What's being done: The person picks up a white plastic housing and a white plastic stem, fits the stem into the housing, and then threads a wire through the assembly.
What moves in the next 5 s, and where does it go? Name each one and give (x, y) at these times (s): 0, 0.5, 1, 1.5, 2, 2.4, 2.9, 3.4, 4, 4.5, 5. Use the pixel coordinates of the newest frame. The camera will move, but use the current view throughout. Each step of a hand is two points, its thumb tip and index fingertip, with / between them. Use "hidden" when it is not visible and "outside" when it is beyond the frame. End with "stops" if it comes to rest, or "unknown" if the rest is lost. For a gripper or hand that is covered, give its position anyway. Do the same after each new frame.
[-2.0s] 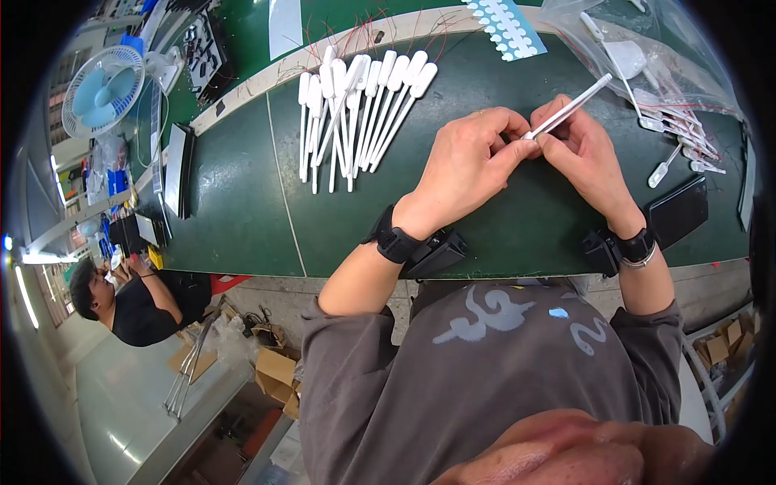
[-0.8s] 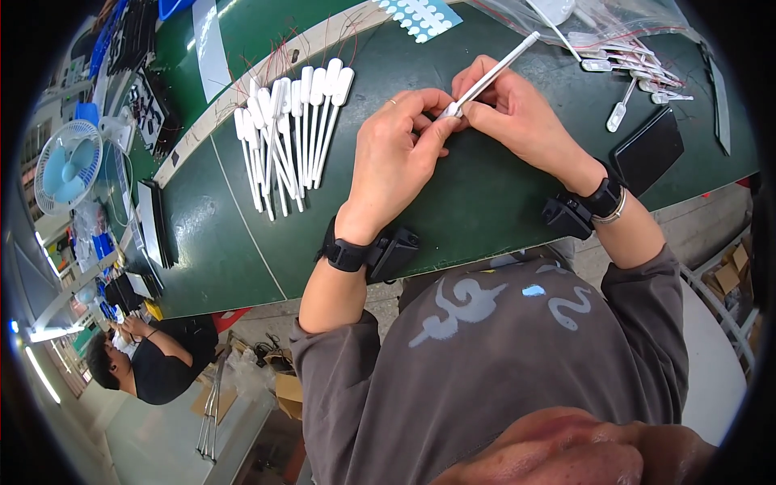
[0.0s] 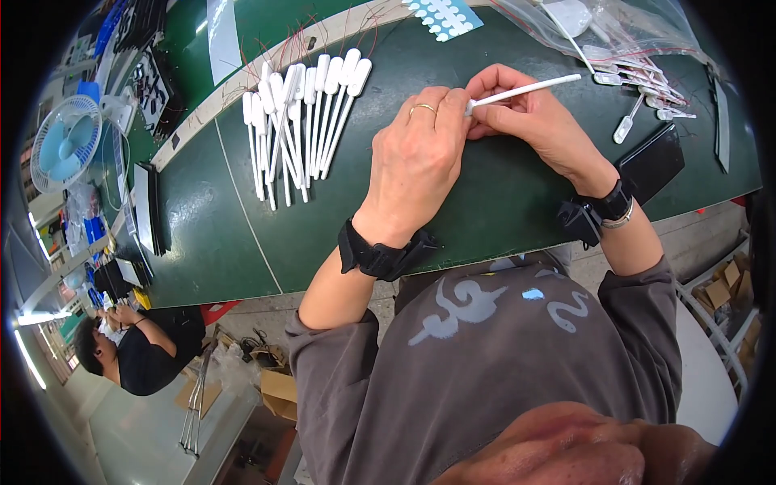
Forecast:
white plastic housing half: (515, 91) (513, 73) (501, 77) (503, 80) (493, 83) (479, 99) (483, 97) (486, 67) (457, 96) (460, 103) (464, 94)
white plastic housing half with red wire: (515, 93) (513, 75) (503, 80) (503, 83) (493, 87) (479, 102) (484, 101) (488, 71) (451, 98) (457, 113) (461, 105)
left hand: (458, 119)/(460, 97) (462, 116)/(456, 95) (461, 121)/(457, 106) (454, 119)/(455, 104) (448, 115)/(440, 102) (444, 122)/(441, 108) (442, 117)/(445, 100) (449, 113)/(446, 92) (460, 86)/(451, 83) (433, 69)/(437, 97) (428, 69)/(431, 95)
right hand: (477, 110)/(468, 97) (484, 105)/(466, 87) (474, 112)/(473, 106) (469, 113)/(472, 110) (461, 115)/(463, 109) (465, 112)/(464, 108) (467, 116)/(467, 111) (460, 100)/(456, 91) (464, 127)/(467, 123) (475, 120)/(491, 135) (481, 108)/(493, 125)

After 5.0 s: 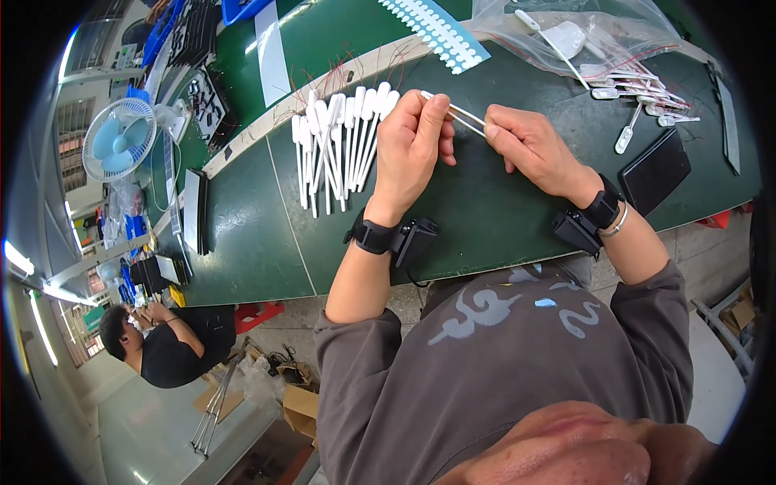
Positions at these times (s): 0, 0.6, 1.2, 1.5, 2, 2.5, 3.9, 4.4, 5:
white plastic housing half: (473, 118) (515, 83) (450, 93) (451, 95) (458, 99) (439, 95) (443, 84) (441, 93) (439, 109)
white plastic housing half with red wire: (472, 127) (508, 132) (450, 100) (454, 109) (461, 132) (437, 108) (440, 91) (439, 106) (436, 116)
left hand: (442, 98)/(447, 120) (470, 113)/(473, 129) (400, 85)/(417, 94) (455, 104)/(459, 105) (471, 126)/(470, 123) (436, 101)/(435, 100) (464, 114)/(460, 108) (472, 120)/(460, 107) (476, 132)/(461, 115)
right hand: (487, 129)/(501, 144) (509, 90)/(516, 110) (489, 115)/(484, 113) (495, 105)/(481, 115) (504, 102)/(485, 127) (489, 122)/(477, 146) (495, 106)/(481, 139) (494, 114)/(478, 130) (485, 128)/(474, 123)

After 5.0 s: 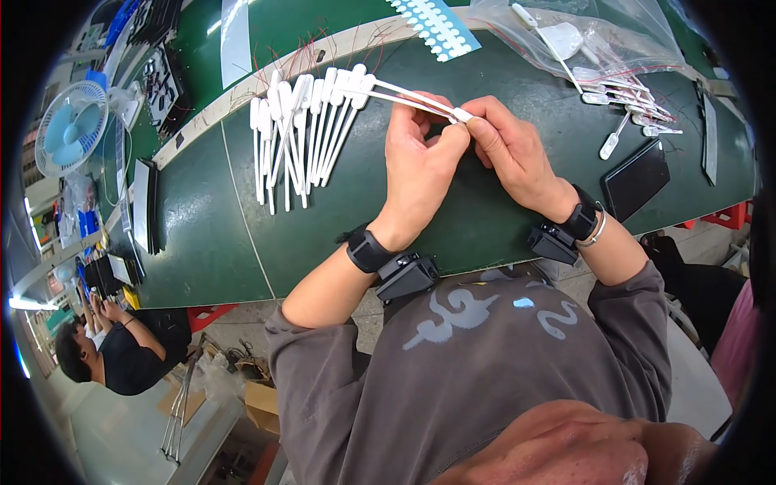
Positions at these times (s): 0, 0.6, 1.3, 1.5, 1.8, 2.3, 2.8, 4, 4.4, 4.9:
white plastic housing half: (422, 98) (433, 71) (436, 83) (421, 77) (418, 83) (433, 100) (431, 98) (439, 91) (434, 97) (433, 99)
white plastic housing half with red wire: (418, 105) (427, 80) (434, 85) (417, 83) (415, 89) (426, 117) (426, 125) (433, 103) (428, 107) (427, 109)
left hand: (462, 126)/(445, 107) (456, 119)/(444, 99) (459, 109)/(460, 95) (449, 100)/(449, 93) (450, 99)/(448, 99) (455, 114)/(454, 110) (449, 114)/(454, 108) (459, 132)/(472, 116) (455, 122)/(474, 106) (457, 126)/(469, 108)
right hand: (473, 124)/(459, 117) (489, 114)/(462, 121) (496, 102)/(485, 150) (479, 107)/(459, 132) (476, 112)/(464, 106) (487, 106)/(464, 109) (489, 103)/(465, 109) (494, 97)/(476, 104) (487, 104)/(474, 108) (486, 107)/(474, 111)

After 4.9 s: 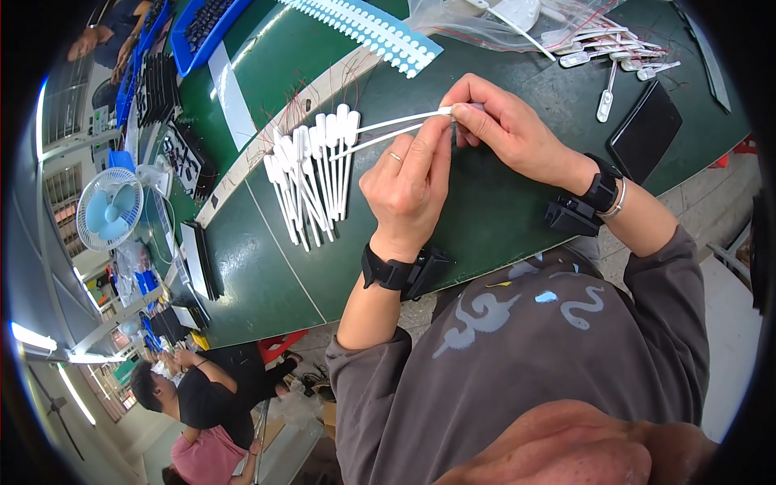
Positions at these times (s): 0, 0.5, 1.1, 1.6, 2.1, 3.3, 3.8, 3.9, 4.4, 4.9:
white plastic housing half: (406, 119) (411, 107) (407, 107) (411, 101) (414, 106) (409, 139) (407, 134) (406, 133) (391, 128) (396, 122)
white plastic housing half with red wire: (404, 130) (409, 118) (407, 123) (411, 112) (413, 118) (408, 145) (408, 137) (407, 137) (391, 130) (397, 126)
left hand: (439, 135)/(441, 117) (442, 132)/(445, 111) (445, 125)/(448, 108) (455, 114)/(450, 93) (459, 120)/(444, 93) (454, 134)/(446, 104) (443, 131)/(433, 104) (441, 131)/(427, 105) (433, 126)/(411, 101) (430, 124)/(425, 108)
right hand: (455, 111)/(450, 117) (459, 105)/(451, 115) (465, 100)/(451, 106) (469, 97)/(456, 95) (473, 104)/(455, 99) (462, 128)/(449, 112) (459, 131)/(447, 112) (458, 131)/(446, 111) (453, 127)/(438, 105) (456, 119)/(444, 103)

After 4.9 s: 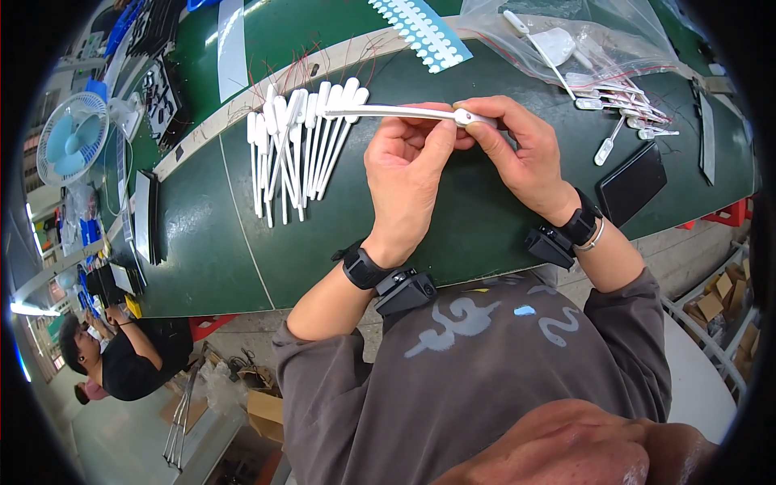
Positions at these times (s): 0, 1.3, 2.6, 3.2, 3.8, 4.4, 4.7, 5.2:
white plastic housing half: (412, 112) (413, 123) (413, 105) (419, 99) (418, 89) (426, 102) (427, 90) (435, 114)
white plastic housing half with red wire: (412, 115) (413, 127) (413, 108) (415, 104) (410, 94) (422, 106) (419, 93) (429, 119)
left hand: (450, 123)/(446, 106) (457, 130)/(443, 116) (443, 115)/(437, 92) (449, 120)/(442, 125) (440, 124)/(430, 129) (441, 126)/(432, 139) (441, 115)/(433, 134) (441, 117)/(441, 144)
right hand: (473, 126)/(465, 108) (475, 116)/(467, 113) (473, 124)/(468, 106) (465, 131)/(451, 123) (457, 140)/(456, 130) (451, 155)/(471, 158) (456, 142)/(473, 150) (462, 136)/(462, 160)

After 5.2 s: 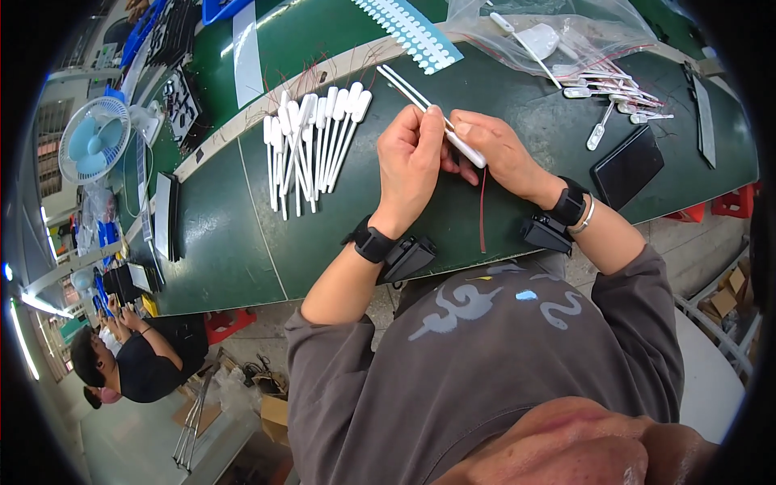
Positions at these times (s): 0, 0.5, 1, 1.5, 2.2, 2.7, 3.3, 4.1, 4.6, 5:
white plastic housing half: (432, 109) (424, 114) (414, 105) (446, 120) (449, 169) (448, 162) (448, 170) (443, 168) (426, 165) (407, 134)
white plastic housing half with red wire: (427, 114) (421, 118) (412, 109) (451, 122) (455, 169) (458, 163) (461, 171) (456, 169) (484, 169) (489, 145)
left hand: (437, 111)/(439, 136) (437, 118)/(440, 135) (405, 98)/(425, 121) (450, 112)/(436, 111) (462, 142)/(447, 148) (466, 137)/(456, 149) (469, 140)/(466, 153) (463, 138)/(458, 153) (425, 124)/(426, 147) (407, 98)/(419, 129)
right hand: (456, 126)/(459, 151) (463, 115)/(449, 154) (463, 115)/(448, 113) (471, 113)/(464, 98) (464, 127)/(465, 132) (468, 121)/(465, 128) (470, 119)/(470, 134) (465, 125)/(465, 140) (469, 122)/(468, 141) (468, 106)/(460, 120)

